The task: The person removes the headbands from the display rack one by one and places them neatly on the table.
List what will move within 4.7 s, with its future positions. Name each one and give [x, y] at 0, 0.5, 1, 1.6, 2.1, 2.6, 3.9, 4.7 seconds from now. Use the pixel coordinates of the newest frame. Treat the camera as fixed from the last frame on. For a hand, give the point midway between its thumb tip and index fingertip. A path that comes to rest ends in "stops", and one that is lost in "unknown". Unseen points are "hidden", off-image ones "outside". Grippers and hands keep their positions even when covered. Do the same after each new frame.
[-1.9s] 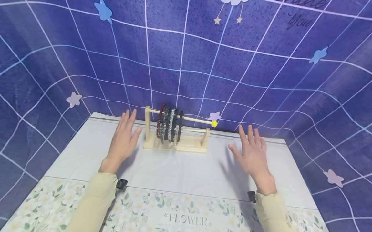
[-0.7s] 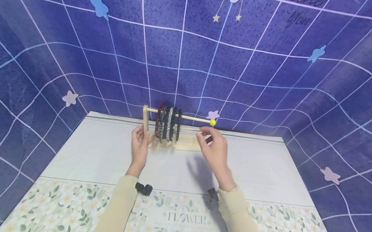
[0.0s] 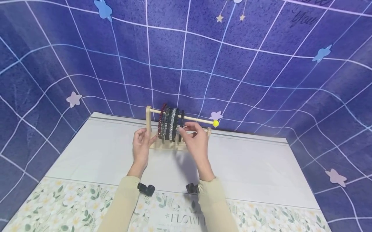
black toothed headband: [181, 124] [182, 123] [184, 122] [187, 118] [189, 113] [195, 111] [217, 111] [225, 121]
right hand: [177, 126] [176, 127] [178, 127] [184, 122] [187, 118] [192, 116] [216, 116] [224, 126]

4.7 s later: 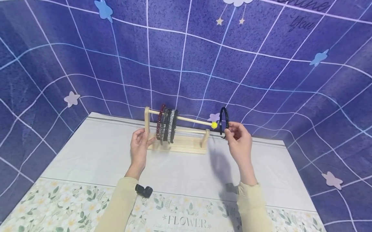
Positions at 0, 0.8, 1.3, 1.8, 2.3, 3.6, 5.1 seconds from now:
black toothed headband: [224, 122] [230, 133] [226, 140] [222, 147] [221, 148] [219, 152] [220, 151]
right hand: [222, 127] [228, 142] [230, 148] [227, 156] [226, 158] [224, 159] [203, 141]

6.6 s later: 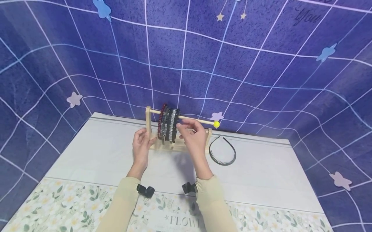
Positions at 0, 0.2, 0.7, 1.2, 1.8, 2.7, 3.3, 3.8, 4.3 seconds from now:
thicker black headband: [176, 124] [176, 124] [176, 125] [179, 127] [187, 123] [193, 116] [202, 114] [216, 114] [222, 115]
right hand: [176, 123] [174, 124] [170, 126] [172, 126] [183, 122] [190, 120] [200, 118] [215, 118] [220, 119]

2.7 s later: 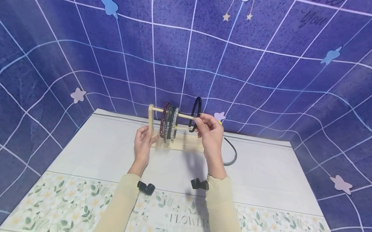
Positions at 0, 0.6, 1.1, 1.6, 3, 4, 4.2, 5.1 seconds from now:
thicker black headband: [195, 115] [204, 113] [219, 114] [225, 115] [243, 133] [255, 151] [253, 154] [251, 158]
right hand: [193, 119] [203, 118] [217, 117] [222, 118] [244, 141] [259, 163] [260, 166] [255, 170]

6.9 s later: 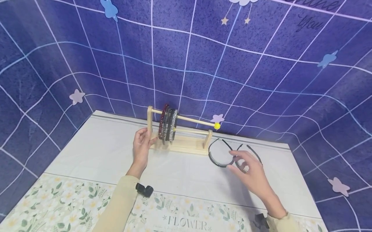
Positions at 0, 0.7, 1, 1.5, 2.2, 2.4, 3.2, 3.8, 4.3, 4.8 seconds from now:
silver rhinestone headband: [173, 124] [173, 124] [173, 124] [173, 124] [173, 124] [173, 124] [179, 124] [185, 120] [191, 115] [199, 116]
right hand: [225, 159] [197, 153] [187, 150] [178, 139] [170, 131] [168, 130] [173, 128] [180, 125] [187, 123] [195, 124]

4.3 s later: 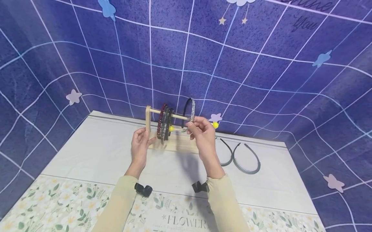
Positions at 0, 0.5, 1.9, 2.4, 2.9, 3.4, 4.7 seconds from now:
silver rhinestone headband: [189, 115] [197, 116] [223, 118] [234, 126] [240, 133] [246, 138] [273, 154]
right hand: [185, 123] [193, 123] [219, 124] [228, 134] [237, 143] [246, 147] [273, 169]

